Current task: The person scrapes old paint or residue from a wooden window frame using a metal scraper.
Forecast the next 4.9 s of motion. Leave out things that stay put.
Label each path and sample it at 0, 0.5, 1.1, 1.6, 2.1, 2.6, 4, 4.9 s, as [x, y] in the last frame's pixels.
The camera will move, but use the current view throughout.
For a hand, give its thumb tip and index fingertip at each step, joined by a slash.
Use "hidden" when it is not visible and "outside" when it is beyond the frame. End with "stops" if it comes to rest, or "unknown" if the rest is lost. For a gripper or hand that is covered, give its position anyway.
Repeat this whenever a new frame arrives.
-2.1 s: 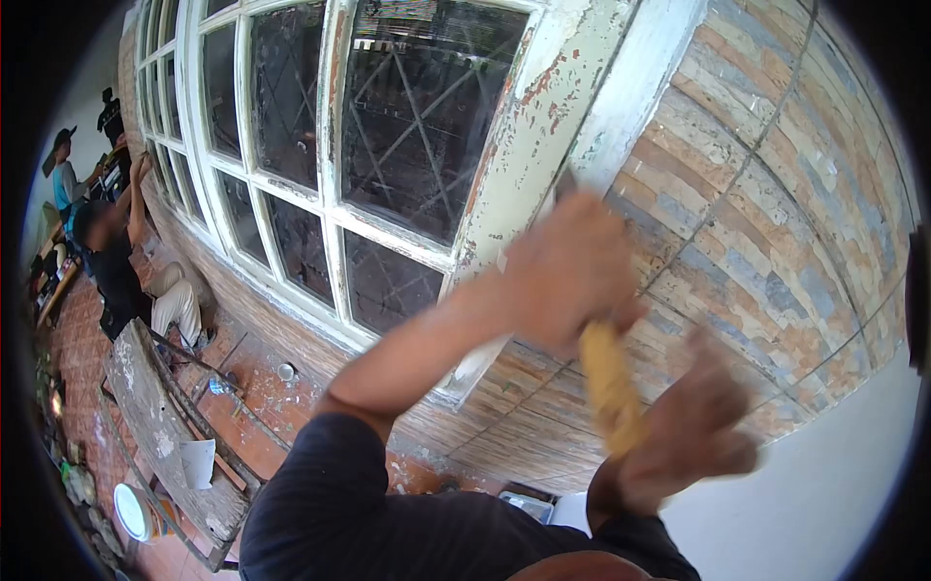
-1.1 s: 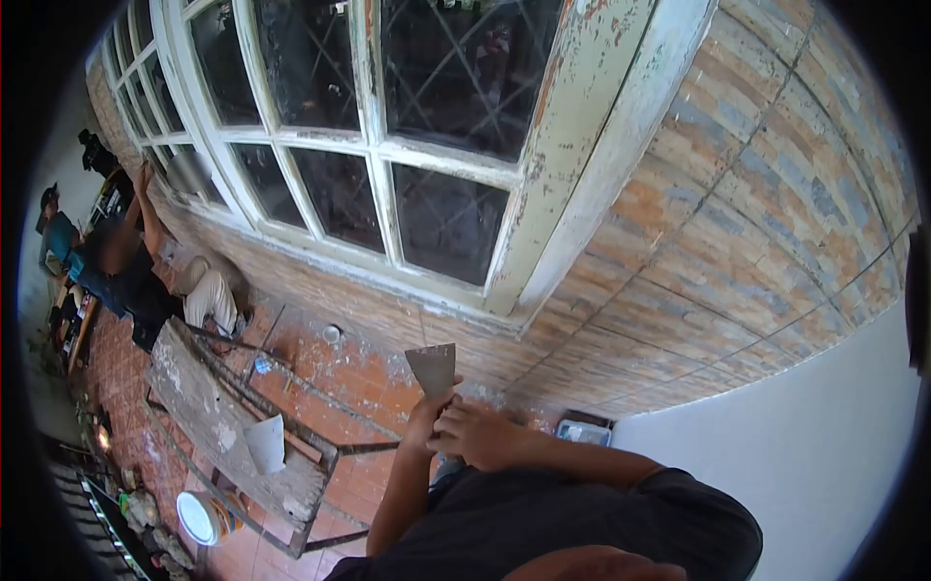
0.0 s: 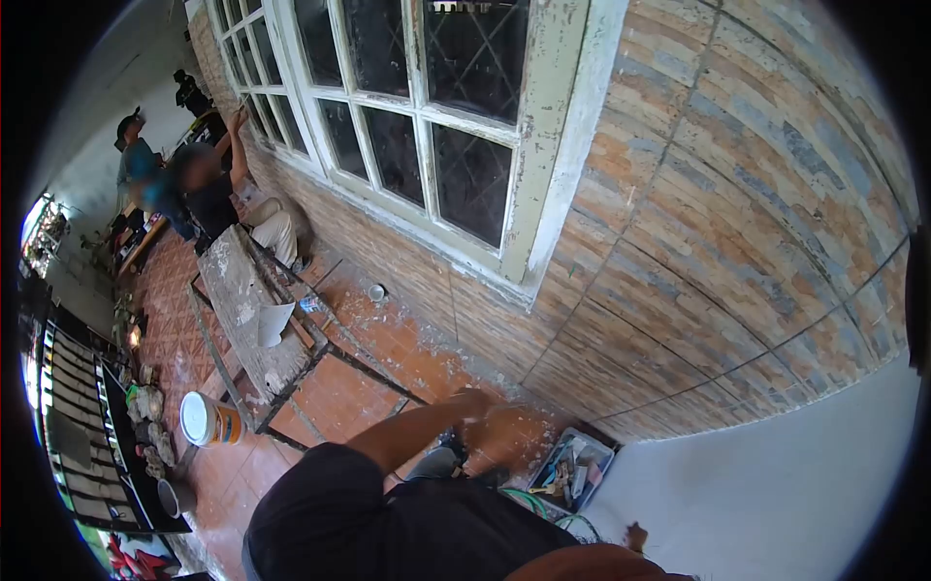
metal scraper with yellow wooden handle: hidden [452, 321] [483, 168] [497, 169] stops
left hand: [478, 416]/[480, 409] [458, 326]/[458, 341] [484, 176]/[494, 184] [502, 179]/[505, 179] [505, 195]/[510, 190] [506, 193]/[511, 187] [510, 195]/[515, 191] [508, 187]/[512, 185]
right hand: [611, 521]/[617, 523] [529, 429]/[532, 430] [506, 147]/[487, 151] [517, 146]/[495, 153] stops

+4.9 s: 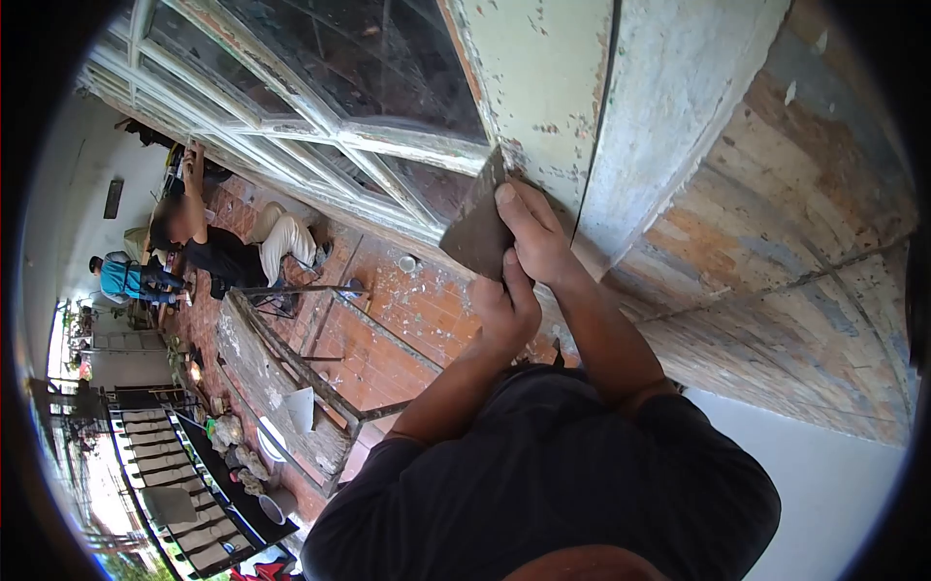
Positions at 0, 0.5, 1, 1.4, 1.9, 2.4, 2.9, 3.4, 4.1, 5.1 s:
metal scraper with yellow wooden handle: [482, 240] [465, 266] [480, 242] [472, 237] [461, 257] [456, 234] [462, 232] [463, 239] [459, 270] [401, 291]
left hand: [508, 252]/[515, 238] [487, 283]/[496, 270] [503, 262]/[508, 247] [497, 256]/[510, 259] [485, 270]/[497, 260] [480, 259]/[493, 250] [487, 254]/[498, 250] [490, 264]/[505, 258] [484, 287]/[494, 270] [422, 305]/[428, 327]
right hand: [502, 181]/[470, 198] [480, 219]/[452, 237] [505, 189]/[468, 205] [496, 194]/[472, 206] [485, 218]/[468, 217] [472, 219]/[465, 217] [478, 213]/[468, 209] [479, 221]/[473, 220] [475, 256]/[474, 246] [474, 298]/[481, 243]

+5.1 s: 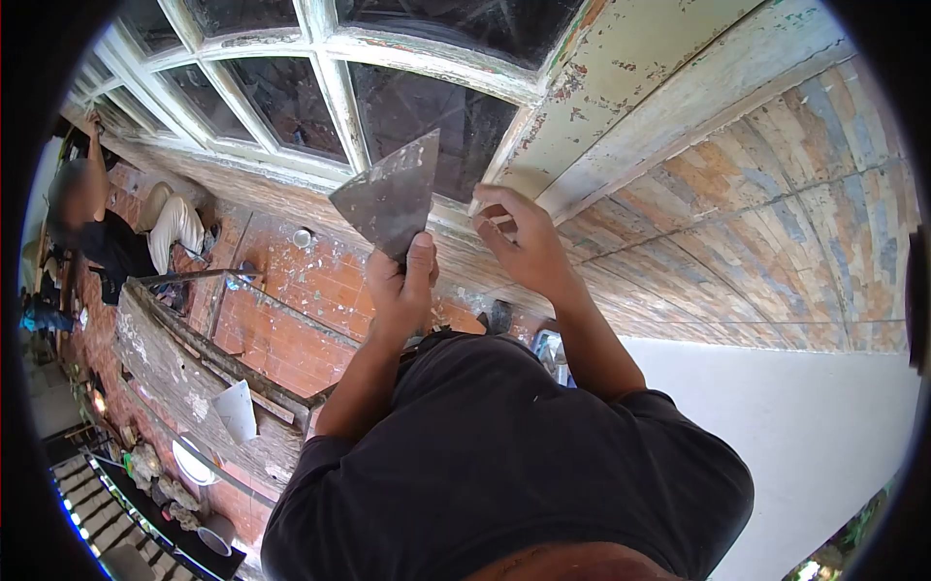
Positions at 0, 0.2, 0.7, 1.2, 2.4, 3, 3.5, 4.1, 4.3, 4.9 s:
metal scraper with yellow wooden handle: [394, 221] [370, 215] [413, 215] [436, 178] [465, 161] [455, 157] [451, 156] [428, 149] [431, 148] [315, 133]
left hand: [423, 235]/[427, 261] [401, 230]/[405, 256] [418, 231]/[427, 247] [447, 174]/[467, 178] [475, 152]/[494, 161] [472, 154]/[488, 161] [458, 152]/[480, 160] [436, 147]/[452, 168] [435, 148]/[449, 170] [322, 133]/[338, 150]
right hand: [477, 226]/[485, 168] [503, 170]/[541, 108] [471, 330]/[473, 316] [526, 268]/[518, 273] [525, 233]/[504, 182] [521, 234]/[493, 192] [500, 226]/[479, 197] [462, 234]/[453, 187] [451, 230]/[464, 154] [439, 189]/[455, 116]

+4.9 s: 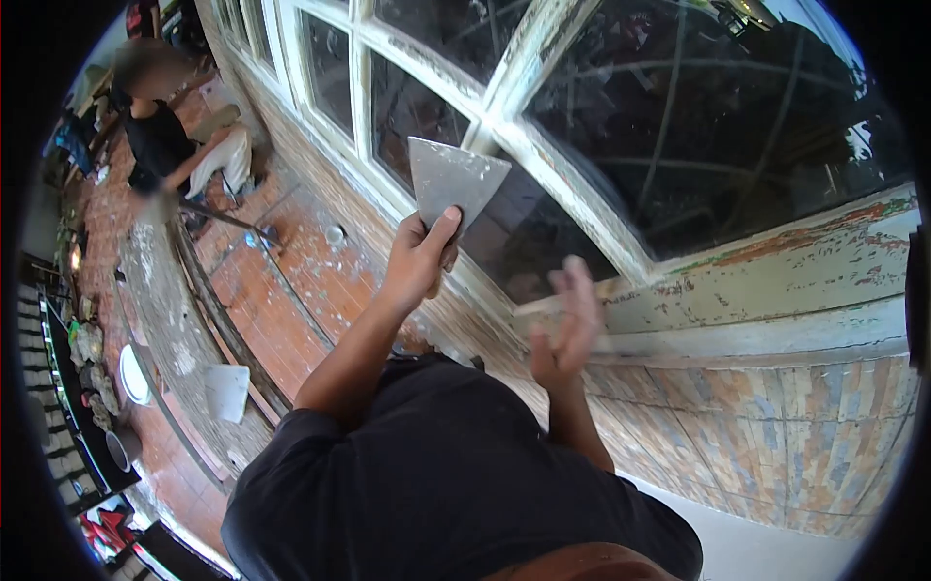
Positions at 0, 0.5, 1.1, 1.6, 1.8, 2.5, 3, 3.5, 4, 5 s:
metal scraper with yellow wooden handle: [447, 203] [457, 164] [527, 38] outside hidden hidden hidden hidden outside hidden
left hand: [456, 210]/[459, 231] [467, 195]/[435, 123] [547, 73]/outside unknown
right hand: [535, 322]/[582, 273] [569, 260]/[588, 234] [580, 258]/[583, 249] [578, 265]/[576, 264] [579, 268]/[577, 268] [573, 268]/[573, 268] [573, 269]/[574, 271] [571, 273]/[574, 276] [568, 279]/[571, 281] unknown

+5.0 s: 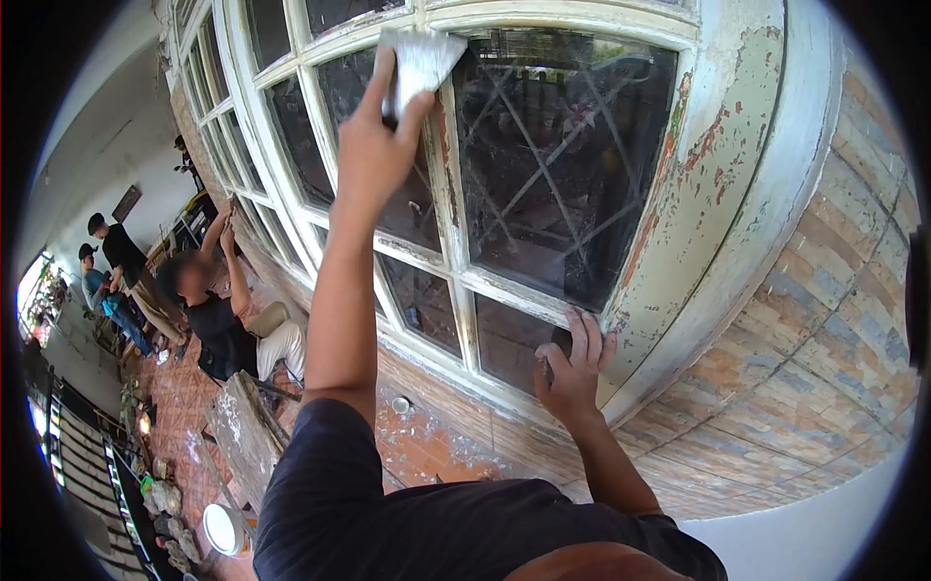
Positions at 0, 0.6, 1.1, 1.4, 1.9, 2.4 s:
metal scraper with yellow wooden handle: [410, 84] [412, 91] [415, 116] [425, 97] [536, 263] [724, 323]
left hand: [432, 101]/[389, 59] [427, 109]/[392, 65] [431, 122]/[398, 69] [432, 119]/[393, 69] [558, 262]/[584, 259] [684, 362]/[684, 251]

